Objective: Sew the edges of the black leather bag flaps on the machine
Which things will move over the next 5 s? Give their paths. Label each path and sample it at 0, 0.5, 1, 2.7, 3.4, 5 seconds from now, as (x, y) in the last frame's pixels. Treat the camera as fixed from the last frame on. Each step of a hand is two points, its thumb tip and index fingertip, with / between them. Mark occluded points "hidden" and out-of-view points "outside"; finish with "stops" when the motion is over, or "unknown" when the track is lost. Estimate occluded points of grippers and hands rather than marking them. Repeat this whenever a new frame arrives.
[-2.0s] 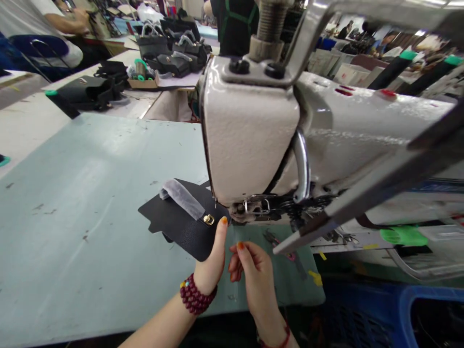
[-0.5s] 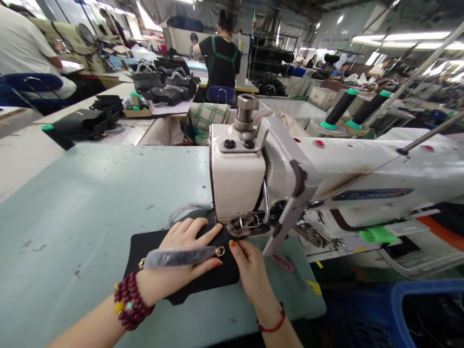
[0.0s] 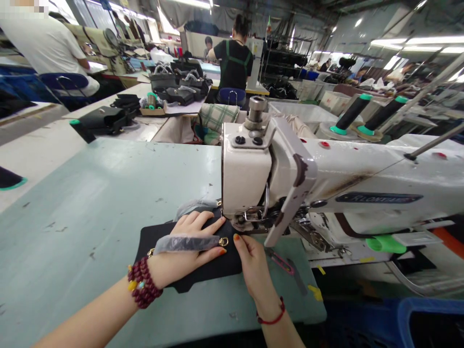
black leather bag flap with wrapped handle: (191, 251) (190, 249) (203, 253) (202, 248) (185, 247) (185, 234)
left hand: (221, 246)/(225, 222) (216, 250)/(218, 221) (204, 209)/(201, 205) (191, 307)/(200, 280) (219, 246)/(223, 224) (222, 235)/(220, 220)
right hand: (235, 234)/(231, 250) (235, 234)/(232, 251) (284, 263)/(281, 258) (245, 254)/(238, 255) (236, 246)/(231, 267) (234, 243)/(230, 265)

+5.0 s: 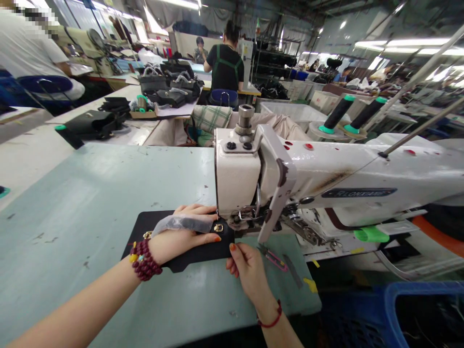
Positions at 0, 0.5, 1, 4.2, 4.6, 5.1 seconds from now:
black leather bag flap with wrapped handle: (183, 237) (184, 232) (196, 235) (189, 261) (197, 268) (196, 273)
left hand: (219, 235)/(217, 221) (220, 229)/(222, 219) (211, 229)/(207, 232) (227, 226)/(231, 228) (228, 232)/(236, 237) (221, 218)/(220, 211)
right hand: (231, 242)/(228, 264) (231, 238)/(233, 260) (231, 229)/(231, 252) (226, 264)/(220, 282) (243, 248)/(240, 263) (224, 234)/(214, 244)

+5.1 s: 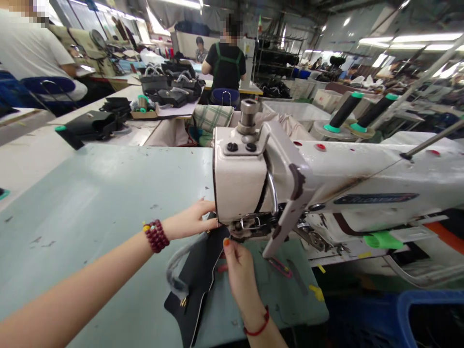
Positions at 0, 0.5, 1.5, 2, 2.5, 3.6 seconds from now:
black leather bag flap with wrapped handle: (196, 280) (201, 283) (225, 286) (222, 292) (221, 294) (222, 276)
left hand: (221, 222)/(221, 215) (230, 228)/(225, 226) (213, 230)/(222, 225) (217, 248)/(225, 243) (228, 253)/(232, 260) unknown
right hand: (225, 239)/(214, 249) (227, 238)/(221, 256) (232, 245)/(236, 260) (235, 277)/(236, 299) (235, 276)/(240, 305) (235, 240)/(237, 259)

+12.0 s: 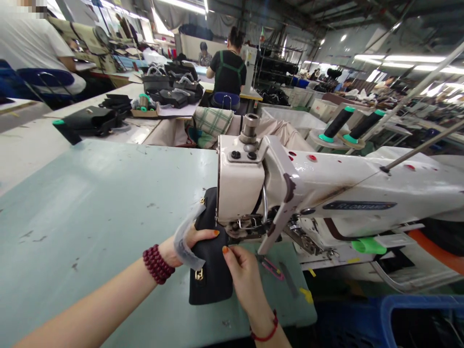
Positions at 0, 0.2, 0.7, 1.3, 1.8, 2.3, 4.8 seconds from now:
right hand: (225, 247)/(226, 266) (224, 245)/(226, 265) (222, 242)/(225, 262) (223, 242)/(223, 258) (224, 242)/(222, 258) (226, 241)/(226, 258) (233, 240)/(226, 252)

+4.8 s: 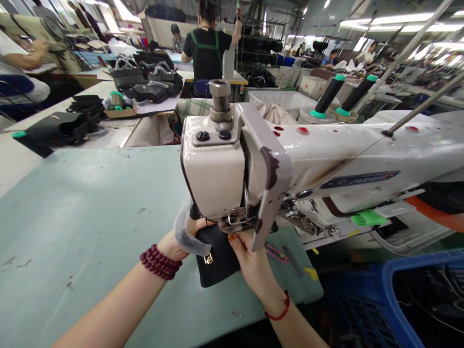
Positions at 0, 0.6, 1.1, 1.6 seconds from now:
black leather bag flap with wrapped handle: (213, 240) (210, 236) (202, 239) (203, 240)
left hand: (219, 219)/(218, 199) (213, 210)/(217, 201) (188, 227)/(201, 217) (224, 252)/(225, 260)
right hand: (231, 233)/(227, 245) (231, 233)/(225, 247) (227, 247)/(227, 264) (227, 261)/(225, 273)

